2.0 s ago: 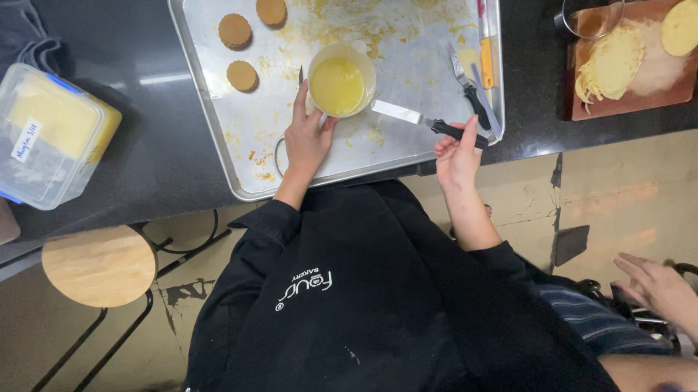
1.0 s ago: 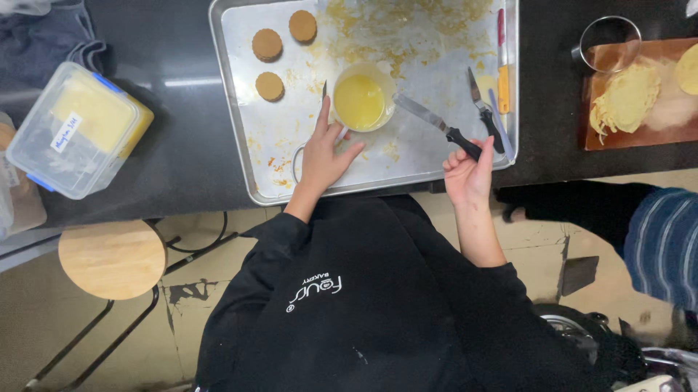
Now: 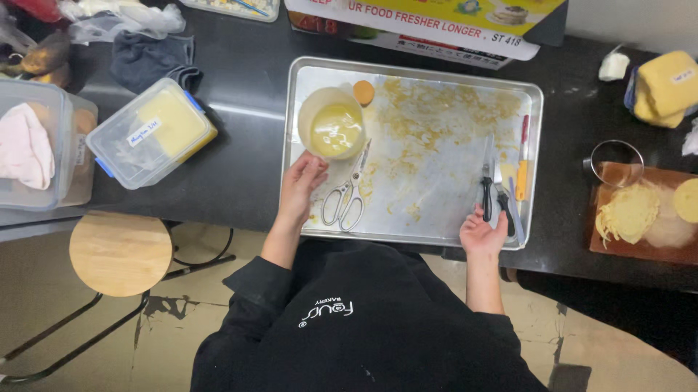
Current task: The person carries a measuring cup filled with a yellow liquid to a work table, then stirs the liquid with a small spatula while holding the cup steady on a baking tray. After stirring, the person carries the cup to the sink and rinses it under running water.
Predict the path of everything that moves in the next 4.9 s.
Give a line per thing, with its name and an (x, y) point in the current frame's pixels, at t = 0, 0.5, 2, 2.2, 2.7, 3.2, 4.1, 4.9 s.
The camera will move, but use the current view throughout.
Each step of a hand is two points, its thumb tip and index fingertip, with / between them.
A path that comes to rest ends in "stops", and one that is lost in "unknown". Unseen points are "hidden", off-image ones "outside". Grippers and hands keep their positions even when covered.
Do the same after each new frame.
clear plastic measuring cup with yellow liquid: (332, 123) (245, 90) (244, 81) (244, 81) hidden hidden hidden hidden
left hand: (317, 155)/(324, 162) (243, 112)/(254, 119) (278, 275)/(294, 270) (320, 273)/(322, 269) (470, 373)/(455, 358) outside outside outside
right hand: (511, 195)/(478, 187) (440, 199)/(422, 194) (428, 274)/(416, 281) (465, 331)/(454, 332) outside outside outside outside

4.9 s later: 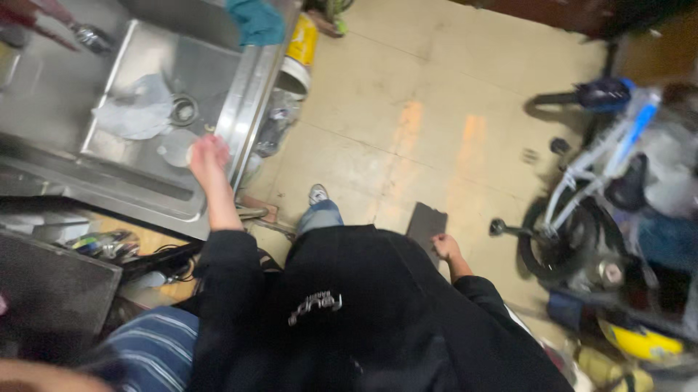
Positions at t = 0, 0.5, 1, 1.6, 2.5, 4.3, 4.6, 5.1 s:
left hand: (203, 118)/(208, 115) outside outside (123, 68)/(130, 66) (139, 72)/(153, 71) (11, 25)/(10, 31) (69, 58)/(68, 51) (174, 46)/(175, 29)
right hand: (418, 223)/(417, 229) (327, 115)/(327, 123) (290, 11)/(292, 22) (291, 38)/(294, 48) (291, 51)/(294, 60) (280, 46)/(284, 55) (294, 44)/(296, 54) (316, 67)/(318, 76)

